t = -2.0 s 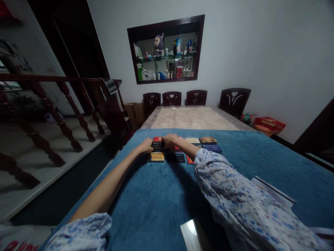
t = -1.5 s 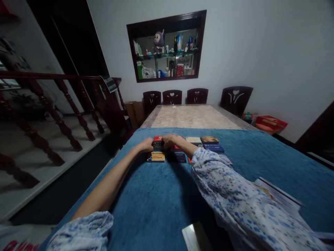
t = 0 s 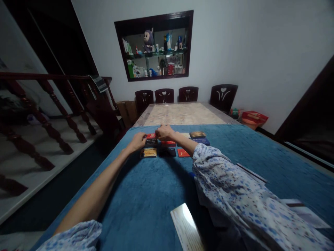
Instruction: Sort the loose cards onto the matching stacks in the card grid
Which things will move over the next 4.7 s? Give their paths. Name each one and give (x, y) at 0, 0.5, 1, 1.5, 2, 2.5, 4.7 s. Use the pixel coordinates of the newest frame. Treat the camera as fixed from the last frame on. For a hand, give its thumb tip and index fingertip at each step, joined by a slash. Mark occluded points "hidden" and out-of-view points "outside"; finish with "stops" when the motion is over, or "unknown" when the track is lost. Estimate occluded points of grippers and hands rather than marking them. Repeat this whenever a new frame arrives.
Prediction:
black card with pale lettering: hidden hidden (231, 178) (231, 178) (237, 180) (237, 181) (239, 184)
left hand: (146, 139)/(148, 139) (162, 144)/(163, 147) (181, 152)/(183, 155) (202, 167)/(210, 168) (214, 180)/(230, 181) (222, 182)/(222, 176) (217, 176)/(215, 179)
right hand: (157, 138)/(158, 138) (169, 141)/(171, 142) (198, 146)/(199, 148) (224, 159)/(221, 160) (230, 167)/(232, 171) (228, 185)/(227, 176) (237, 182)/(227, 178)

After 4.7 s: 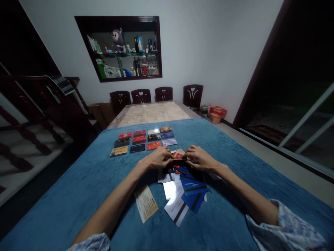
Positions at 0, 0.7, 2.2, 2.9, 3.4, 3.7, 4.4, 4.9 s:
black card with pale lettering: (179, 161) (180, 153) (179, 154) (178, 154) (173, 154) (169, 155) (151, 154) (136, 149)
left hand: (172, 160)/(172, 163) (168, 156)/(176, 149) (170, 160)/(174, 149) (170, 160)/(172, 149) (166, 161)/(168, 150) (161, 161)/(164, 151) (147, 161)/(149, 151) (134, 157)/(135, 148)
right hand: (186, 162)/(181, 161) (187, 155)/(182, 150) (187, 160)/(182, 149) (186, 160)/(182, 151) (180, 161)/(178, 153) (176, 161)/(174, 153) (162, 159)/(160, 153) (148, 155)/(146, 149)

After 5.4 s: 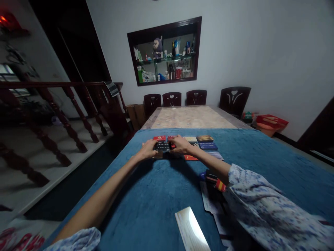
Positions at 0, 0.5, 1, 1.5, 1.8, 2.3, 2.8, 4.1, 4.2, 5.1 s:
black card with pale lettering: (163, 146) (158, 144) stops
red card with gold lettering: (221, 185) (221, 185) (221, 185) (221, 185) (221, 185) (221, 185) (221, 185) (226, 184) (226, 184) (229, 180)
left hand: (157, 152)/(159, 146) (151, 148)/(154, 144) (151, 148)/(154, 146) (151, 148)/(155, 147) (151, 148)/(155, 145) (152, 144)/(156, 140) (173, 149)/(175, 152) (220, 182)/(221, 187) (219, 182)/(221, 186) (222, 184)/(221, 189)
right hand: (171, 153)/(170, 146) (166, 148)/(165, 143) (164, 147)/(163, 145) (165, 147)/(162, 145) (165, 147)/(162, 145) (169, 143)/(165, 140) (191, 146)/(189, 149) (236, 183)/(219, 174) (235, 184)/(221, 176) (237, 183)/(230, 181)

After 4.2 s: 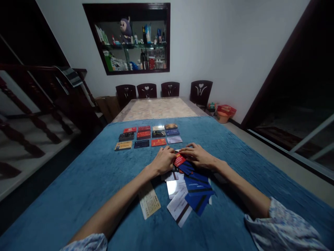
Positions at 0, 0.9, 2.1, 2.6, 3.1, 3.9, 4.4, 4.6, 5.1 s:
red card with gold lettering: (180, 160) (180, 157) (184, 146) (181, 152) (180, 153) (177, 152) (176, 151) (174, 152) (164, 151)
left hand: (175, 160)/(177, 163) (175, 161)/(175, 165) (172, 152)/(176, 152) (175, 153)/(178, 150) (170, 154)/(174, 149) (170, 158)/(174, 147) (169, 158)/(172, 145) (168, 159)/(171, 148) (159, 157)/(162, 148)
right hand: (186, 159)/(178, 155) (185, 157)/(182, 158) (187, 143)/(185, 143) (181, 148)/(180, 149) (184, 150)/(180, 148) (184, 157)/(178, 146) (183, 156)/(179, 145) (181, 158)/(178, 147) (171, 157)/(169, 147)

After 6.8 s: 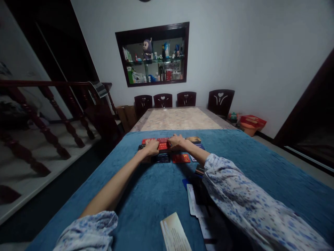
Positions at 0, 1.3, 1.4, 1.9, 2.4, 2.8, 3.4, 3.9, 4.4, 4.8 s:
left hand: (157, 150)/(158, 149) (155, 151)/(161, 146) (156, 151)/(161, 145) (172, 157)/(177, 153) (190, 170)/(199, 164) (193, 176)/(205, 171) (193, 175)/(204, 173) (193, 172)/(200, 174) (192, 165)/(195, 170) (191, 164)/(198, 161)
right hand: (170, 150)/(170, 146) (171, 150)/(170, 146) (171, 149)/(170, 145) (191, 151)/(188, 152) (211, 167)/(207, 164) (214, 180)/(210, 172) (214, 180)/(209, 173) (217, 174)/(212, 174) (214, 166)/(211, 169) (214, 164)/(206, 160)

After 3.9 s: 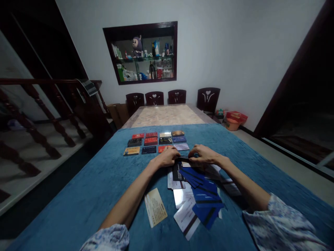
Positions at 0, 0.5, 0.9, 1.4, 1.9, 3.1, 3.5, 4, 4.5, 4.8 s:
black card with pale lettering: (183, 160) (183, 154) (182, 154) (182, 152) (182, 150) (165, 148) (153, 147) (140, 143) (135, 140) (133, 140)
left hand: (174, 159)/(180, 160) (174, 154)/(176, 158) (173, 153)/(179, 151) (172, 155)/(178, 150) (172, 153)/(178, 147) (160, 155)/(164, 144) (148, 154)/(154, 145) (136, 150)/(142, 140) (130, 145)/(135, 139) (129, 146)/(134, 142)
right hand: (192, 159)/(189, 160) (190, 153)/(189, 156) (191, 152)/(186, 149) (191, 155)/(185, 148) (190, 155)/(183, 146) (175, 154)/(171, 145) (162, 153)/(159, 143) (148, 148)/(147, 140) (141, 145)/(141, 139) (140, 145)/(142, 141)

